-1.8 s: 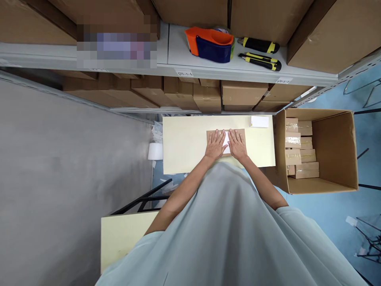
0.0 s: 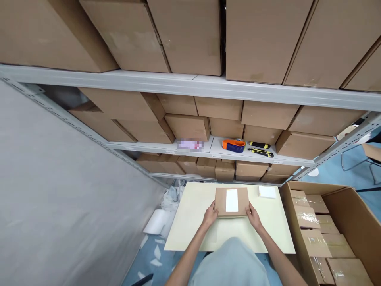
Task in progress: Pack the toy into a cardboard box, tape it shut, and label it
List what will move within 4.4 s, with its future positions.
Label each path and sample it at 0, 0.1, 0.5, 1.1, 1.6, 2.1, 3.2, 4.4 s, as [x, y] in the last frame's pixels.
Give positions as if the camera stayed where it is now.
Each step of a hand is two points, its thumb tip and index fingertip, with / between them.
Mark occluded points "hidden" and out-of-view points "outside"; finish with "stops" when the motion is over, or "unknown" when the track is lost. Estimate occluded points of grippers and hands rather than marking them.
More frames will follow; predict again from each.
orange and blue tape dispenser: [234, 145] [234, 145] [234, 145] [231, 146] [236, 158] [248, 205] [253, 220] [265, 216]
left hand: [220, 211]/[219, 199] [219, 210]/[216, 198] [224, 174]/[222, 161] [228, 157]/[228, 143] [230, 175]/[231, 168] [240, 216]/[243, 213] [246, 213]/[245, 215] [237, 220]/[238, 220]
right hand: [245, 206]/[244, 201] [245, 206]/[244, 199] [239, 172]/[241, 161] [235, 152]/[233, 145] [235, 164]/[235, 161] [245, 207]/[240, 208] [252, 232]/[251, 230] [266, 224]/[267, 219]

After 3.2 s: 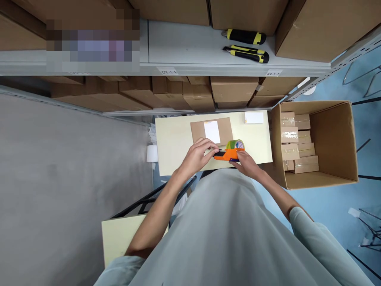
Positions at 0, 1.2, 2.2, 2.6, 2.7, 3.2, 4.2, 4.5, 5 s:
small brown cardboard box: [211, 133] [211, 133] [209, 132] [207, 132] [208, 132] [211, 134] [221, 144] [217, 144] [215, 145]
orange and blue tape dispenser: [230, 152] [246, 142] [244, 141] [233, 154] [233, 156] [235, 157] [251, 145] [246, 148] [230, 159]
white shipping label: [212, 132] [212, 132] [208, 132] [205, 130] [207, 129] [208, 134] [218, 145] [220, 142] [210, 142]
left hand: [219, 150]/[219, 151] [218, 149]/[218, 149] [220, 138]/[220, 142] [213, 139]/[203, 136] [215, 132]/[200, 126] [232, 127]/[227, 124] [243, 152]/[241, 146] [228, 137]/[220, 128] [236, 140]/[234, 131]
right hand: [229, 162]/[229, 159] [246, 149]/[248, 145] [245, 148]/[247, 144] [240, 159]/[237, 157] [239, 160]/[236, 158] [242, 161]/[238, 158] [259, 151]/[256, 148] [253, 153]/[250, 149] [239, 163]/[233, 158]

